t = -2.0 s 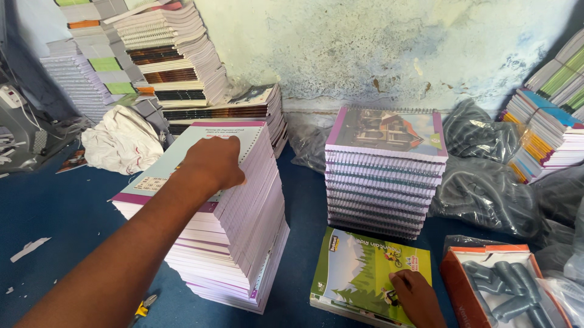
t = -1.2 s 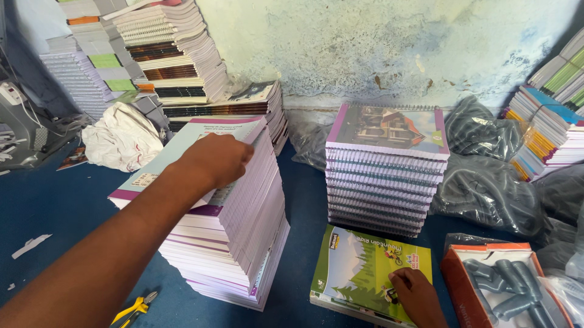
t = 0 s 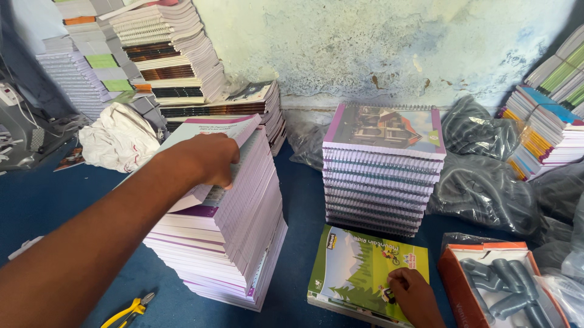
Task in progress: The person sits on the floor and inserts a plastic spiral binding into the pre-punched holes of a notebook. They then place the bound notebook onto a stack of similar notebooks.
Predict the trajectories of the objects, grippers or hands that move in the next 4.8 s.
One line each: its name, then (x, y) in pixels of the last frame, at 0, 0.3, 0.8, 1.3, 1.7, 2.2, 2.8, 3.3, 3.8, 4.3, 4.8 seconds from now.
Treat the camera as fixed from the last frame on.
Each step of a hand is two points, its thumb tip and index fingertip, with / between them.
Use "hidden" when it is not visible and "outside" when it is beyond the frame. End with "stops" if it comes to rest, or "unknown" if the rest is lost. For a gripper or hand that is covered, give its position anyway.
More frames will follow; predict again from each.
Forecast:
purple-edged punched notebook with house cover: (190, 157) (191, 158) (190, 157) (188, 155) (185, 157) (179, 154) (185, 137) (255, 133) (371, 206) (388, 221) (385, 238)
left hand: (224, 189)/(235, 164) (218, 202)/(236, 161) (203, 217)/(238, 161) (216, 190)/(236, 161) (227, 177)/(244, 168) (216, 163)/(218, 157) (207, 146)/(210, 137) (268, 107)/(271, 98) (343, 176)/(363, 163) (339, 235)/(340, 211) (340, 254)/(337, 234)
right hand: (391, 280)/(392, 279) (392, 280)/(393, 279) (391, 281)/(392, 279) (391, 280)/(392, 279) (391, 282)/(391, 279) (390, 280)/(392, 277) (390, 275)/(390, 276) (378, 238)/(369, 239) (414, 218)/(393, 210) (419, 233)/(421, 221) (414, 247)/(418, 232)

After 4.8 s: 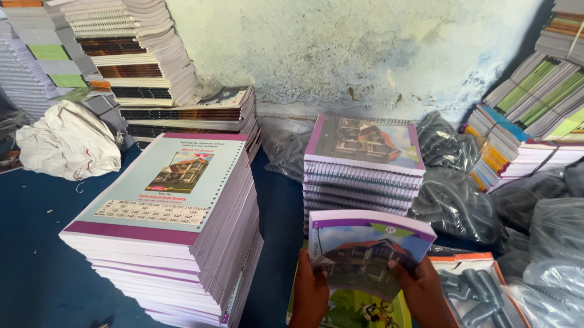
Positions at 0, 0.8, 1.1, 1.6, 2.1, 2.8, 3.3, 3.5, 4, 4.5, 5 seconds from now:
purple-edged punched notebook with house cover: (365, 255) (368, 256) (370, 256) (370, 255) (365, 253) (354, 293) (353, 296) (356, 301) (358, 301) (361, 298) (365, 304)
left hand: (320, 273)/(317, 252) (332, 253)/(318, 239) (330, 253)/(313, 239) (332, 252)/(323, 244) (335, 261)/(327, 249) (337, 302)/(339, 305) (342, 306)/(349, 309) (344, 302)/(353, 305) (342, 300)/(357, 302) (287, 303)/(310, 304) (312, 286)/(313, 294)
right hand: (393, 265)/(396, 248) (390, 263)/(395, 248) (388, 268)/(397, 252) (387, 264)/(391, 250) (389, 252)/(392, 240) (358, 270)/(349, 253) (361, 280)/(364, 246) (394, 283)/(410, 269) (401, 300)/(395, 307) (406, 301)/(406, 305) (412, 304)/(407, 304)

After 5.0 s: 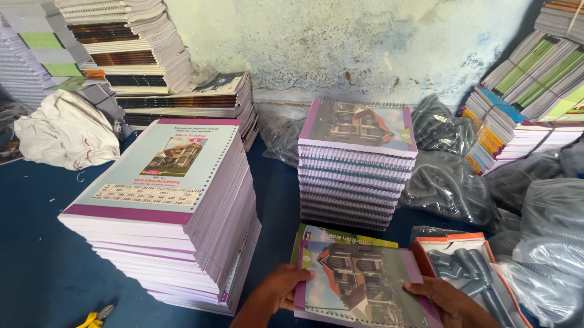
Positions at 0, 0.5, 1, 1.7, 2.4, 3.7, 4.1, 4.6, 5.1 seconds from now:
purple-edged punched notebook with house cover: (361, 284) (366, 244) (369, 259) (369, 251) (366, 254) (360, 282) stops
left hand: (311, 267)/(312, 276) (313, 254)/(311, 243) (316, 261)/(304, 240) (317, 252)/(304, 241) (316, 253)/(310, 242) (314, 277)/(296, 250) (313, 274)/(313, 265) (321, 270)/(319, 247) (337, 269)/(332, 246)
right hand: (407, 284)/(403, 285) (408, 261)/(408, 244) (417, 262)/(419, 246) (408, 261)/(411, 249) (410, 260)/(409, 249) (393, 279)/(411, 260) (393, 279)/(404, 268) (434, 263)/(426, 272) (465, 318)/(462, 310)

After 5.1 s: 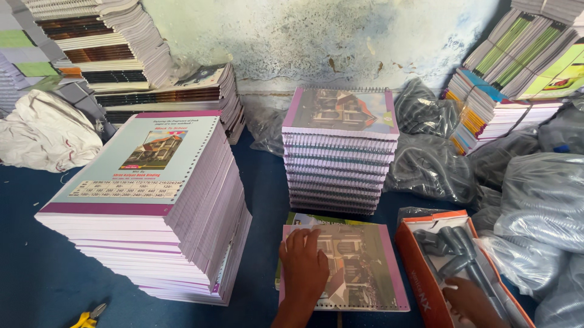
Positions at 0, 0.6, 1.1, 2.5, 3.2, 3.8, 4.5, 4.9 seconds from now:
grey plastic spiral coil: hidden (450, 266) (388, 286) (332, 323) (316, 327) (313, 318) (331, 324) (331, 319)
left hand: (321, 252)/(316, 230) (336, 264)/(334, 243) (381, 299)/(368, 265) outside/(325, 318) (313, 322)/(313, 325) (310, 316)/(303, 321) (326, 323)/(327, 310) (328, 325)/(320, 311)
right hand: (448, 291)/(445, 284) (464, 272)/(464, 269) (410, 286)/(404, 282) (372, 317)/(363, 323) (387, 304)/(385, 309) (419, 298)/(415, 293) (350, 317)/(348, 327) (368, 314)/(357, 314)

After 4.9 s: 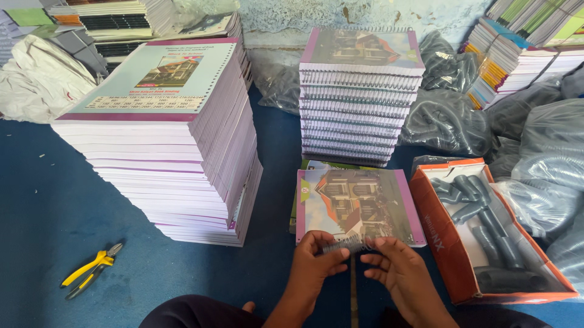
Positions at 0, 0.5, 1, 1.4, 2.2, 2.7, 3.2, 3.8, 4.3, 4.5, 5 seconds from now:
grey plastic spiral coil: (347, 246) (352, 250) (345, 251) (341, 256) (347, 252) (317, 254) (278, 246) (260, 242) (333, 264) (339, 264) (345, 255)
left hand: (345, 248)/(335, 239) (352, 254)/(344, 247) (349, 253)/(343, 247) (353, 264)/(345, 250) (339, 255)/(342, 249) (307, 244)/(308, 241) (260, 226)/(262, 234) (246, 230)/(247, 229) (330, 244)/(338, 253) (339, 252)/(347, 253) (348, 258)/(354, 255)
right hand: (383, 241)/(371, 243) (376, 246)/(365, 246) (362, 263)/(357, 252) (361, 262)/(359, 252) (405, 237)/(397, 241) (411, 233)/(413, 242) (452, 218)/(459, 230) (479, 222)/(482, 229) (393, 231)/(392, 238) (380, 238)/(379, 240) (362, 259)/(362, 249)

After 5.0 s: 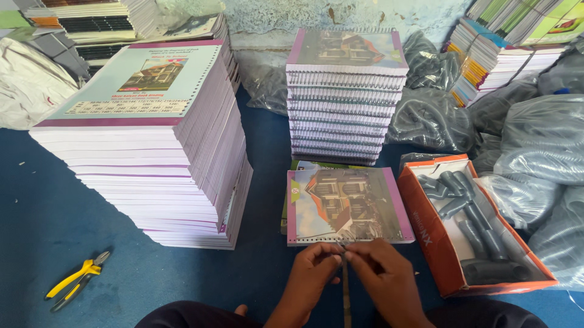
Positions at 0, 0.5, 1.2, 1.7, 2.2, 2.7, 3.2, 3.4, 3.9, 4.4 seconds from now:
grey plastic spiral coil: (334, 255) (333, 258) (344, 258) (339, 267) (279, 243) (259, 240) (265, 240) (298, 253) (326, 261) (331, 261)
left hand: (337, 257)/(343, 255) (344, 263)/(343, 254) (346, 262)/(342, 256) (338, 260)/(341, 264) (268, 231)/(271, 230) (245, 230)/(248, 229) (253, 229)/(257, 228) (292, 236)/(296, 236) (323, 247)/(327, 254) (325, 248)/(331, 258)
right hand: (351, 258)/(351, 248) (347, 258)/(345, 249) (389, 224)/(384, 233) (386, 228)/(383, 234) (421, 221)/(422, 227) (456, 222)/(456, 225) (439, 220)/(435, 222) (408, 214)/(400, 218) (359, 233)/(359, 230) (335, 260)/(331, 249)

